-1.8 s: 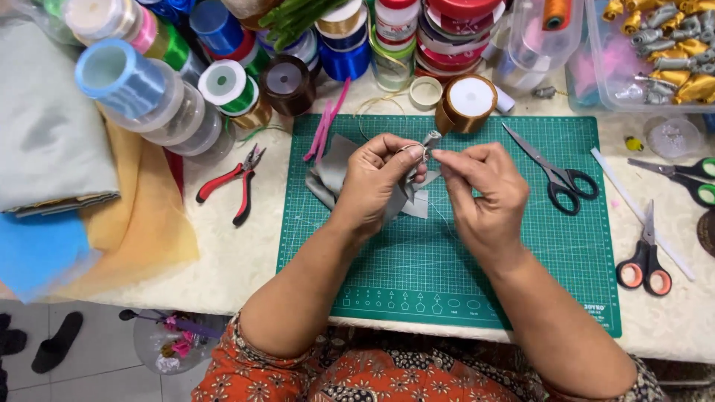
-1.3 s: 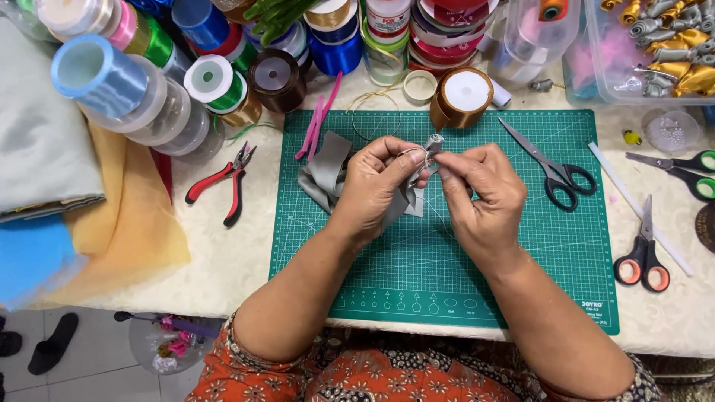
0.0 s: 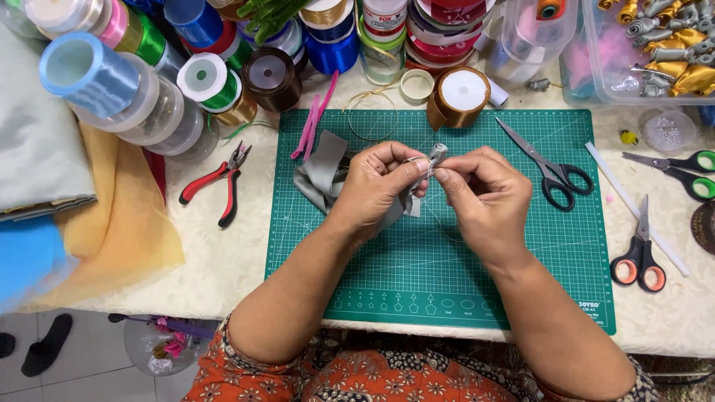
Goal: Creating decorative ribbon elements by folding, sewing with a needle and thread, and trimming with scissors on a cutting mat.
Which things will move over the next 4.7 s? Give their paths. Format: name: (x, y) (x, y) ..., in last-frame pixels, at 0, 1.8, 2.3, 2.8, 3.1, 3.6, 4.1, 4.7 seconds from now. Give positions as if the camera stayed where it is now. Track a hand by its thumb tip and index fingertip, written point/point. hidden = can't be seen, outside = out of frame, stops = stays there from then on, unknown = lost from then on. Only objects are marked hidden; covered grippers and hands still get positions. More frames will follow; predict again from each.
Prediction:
gray ribbon rosebud: (436, 155) (388, 125) (290, 115) (345, 97) (399, 125) (421, 137) (426, 144) (439, 155)
needle with white thread: (432, 171) (507, 202) (480, 179) (455, 157) (441, 145) (423, 152) (424, 160) (430, 163)
left hand: (427, 164)/(425, 159) (387, 132)/(385, 129) (310, 96)/(309, 99) (342, 103)/(336, 106) (391, 133)/(388, 131) (414, 145)/(413, 141) (418, 152)/(417, 148) (429, 162)/(426, 156)
right hand: (441, 165)/(439, 165) (673, 313)/(652, 308) unknown

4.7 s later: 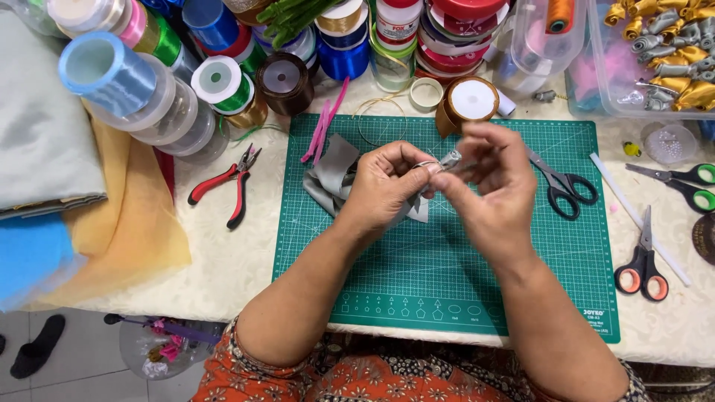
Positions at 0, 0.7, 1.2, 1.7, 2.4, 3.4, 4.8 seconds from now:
gray ribbon rosebud: (447, 163) (409, 133) (304, 123) (342, 98) (355, 116) (388, 144) (407, 150)
large black-handled scissors: (553, 179) (553, 179) (553, 179) (553, 179) hidden (586, 214) (471, 262)
needle with white thread: (438, 171) (491, 178) hidden hidden (492, 166) (509, 190) (509, 190)
left hand: (437, 170)/(434, 164) (408, 141)/(403, 139) (325, 108)/(324, 106) (343, 103)/(334, 94) (351, 123)/(363, 105) (401, 146)/(398, 130) (406, 153)/(403, 131)
right hand: (434, 171)/(466, 135) (656, 282)/(636, 225) unknown

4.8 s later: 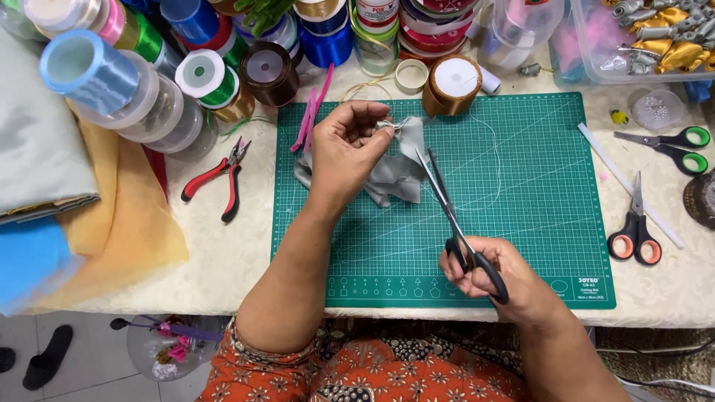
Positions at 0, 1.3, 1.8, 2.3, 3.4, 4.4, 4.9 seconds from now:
gray ribbon rosebud: (391, 127) (397, 133) (388, 111) (367, 123) (91, 96) (410, 137) (425, 165)
large black-handled scissors: (456, 227) (474, 192) (435, 206) (419, 188) (432, 197) (427, 221) (435, 211)
left hand: (391, 130)/(386, 108) (400, 134)/(394, 112) (377, 118)/(376, 109) (347, 107)/(350, 94) (80, 130)/(89, 125) (402, 138)/(395, 132) (419, 164)/(410, 148)
right hand: (467, 270)/(452, 273) (462, 224)/(460, 243) (439, 241)/(432, 255) (438, 197)/(415, 234) (453, 205)/(428, 241) (427, 266)/(417, 260) (426, 241)/(424, 245)

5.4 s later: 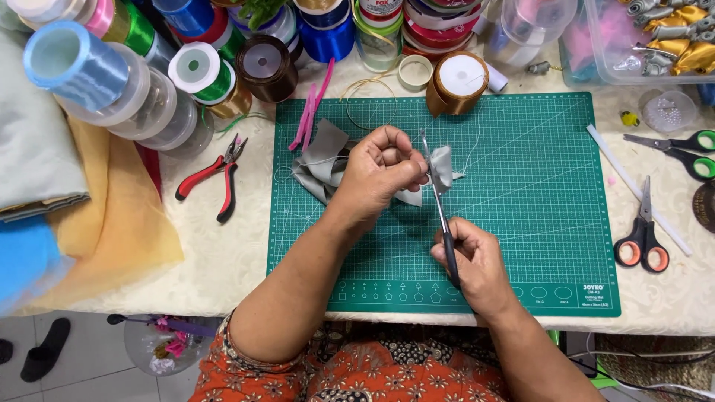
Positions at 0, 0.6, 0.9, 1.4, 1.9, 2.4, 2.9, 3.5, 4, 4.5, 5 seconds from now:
gray ribbon rosebud: (428, 170) (429, 177) (429, 176) (427, 177) (418, 154) (429, 163) (432, 168) (429, 161) stops
large black-handled scissors: (442, 218) (440, 214) (441, 216) (441, 217) (473, 209) (442, 195) (444, 195) (455, 201) (448, 196) (468, 210) (448, 193)
left hand: (422, 168)/(412, 151) (422, 179)/(404, 158) (422, 178)/(403, 157) (421, 180)/(404, 158) (417, 155)/(409, 142) (430, 161)/(427, 151) (434, 164)/(429, 156) (429, 163)/(427, 142) (426, 168)/(416, 125) (430, 161)/(413, 126) (426, 158)/(420, 136)
right hand: (429, 247)/(439, 256) (427, 251)/(442, 250) (430, 247)/(447, 255) (431, 245)/(447, 251) (455, 246)/(464, 238) (427, 243)/(451, 233) (428, 234)/(455, 243) (447, 251)/(469, 238) (446, 242)/(465, 236) (451, 236)/(464, 242) (447, 234)/(474, 229)

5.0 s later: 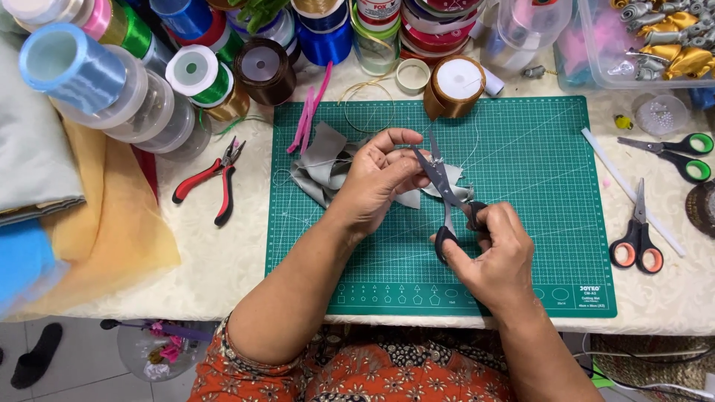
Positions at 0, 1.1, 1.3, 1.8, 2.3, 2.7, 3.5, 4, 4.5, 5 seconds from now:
gray ribbon rosebud: (423, 163) (441, 170) (455, 188) (470, 176) (465, 183) (458, 188) hidden hidden hidden hidden
large black-handled scissors: (448, 197) (529, 201) (579, 233) stops
bunch of gray ribbon scraps: (330, 165) (330, 165) (330, 165) (330, 165) (330, 165) (330, 165) (330, 165) (383, 175) (380, 161) (365, 158)
left hand: (425, 162)/(419, 140) (441, 175)/(442, 155) (454, 191)/(453, 172) (447, 189)/(443, 141) (463, 199)/(465, 164) (462, 195)/(464, 173) (346, 112)/(343, 89) (374, 164)/(380, 141) (365, 206)/(380, 157) (346, 235)/(347, 214)
right hand: (446, 237)/(473, 232) (510, 207)/(522, 185) (459, 194)/(460, 176) (472, 175)/(470, 167) (468, 185)/(463, 177) (463, 186)/(454, 184) unknown

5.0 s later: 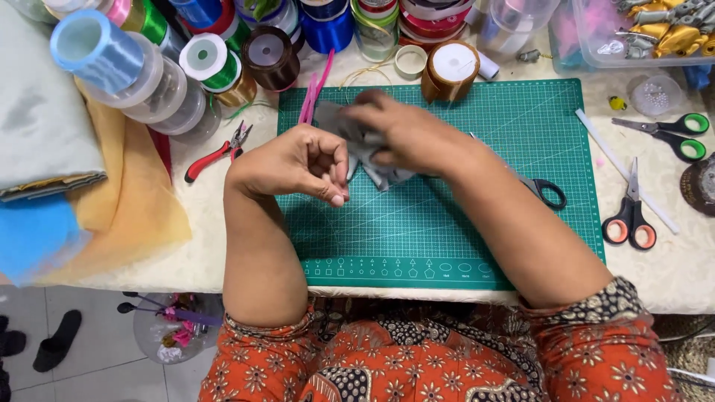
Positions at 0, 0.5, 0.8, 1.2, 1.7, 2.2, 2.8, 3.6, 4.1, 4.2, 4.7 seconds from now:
bunch of gray ribbon scraps: (363, 140) (356, 118) (460, 12) (489, 24) (558, 40) (530, 48) (380, 94) (409, 102) (410, 113) (410, 114) (378, 104)
twisted gray ribbon strip: hidden hidden (370, 124) (370, 124) (382, 122) (369, 95) hidden hidden hidden hidden hidden
left hand: (340, 202)/(341, 184) (350, 206)/(351, 193) (348, 185)/(346, 174) (289, 59)/(286, 55) (372, 129)/(373, 96) (375, 98)/(373, 95) (385, 111)/(380, 98) (411, 118)/(410, 101) (407, 119)/(396, 106) (406, 121)/(396, 107) (383, 110)/(372, 110)
right hand: (382, 160)/(340, 117) (366, 115)/(350, 111) outside outside (586, 39)/(588, 10) (539, 36)/(564, 23) (381, 129)/(385, 95) (419, 116)/(404, 104) (410, 121)/(415, 98) (408, 114)/(414, 102) (391, 121)/(381, 122)

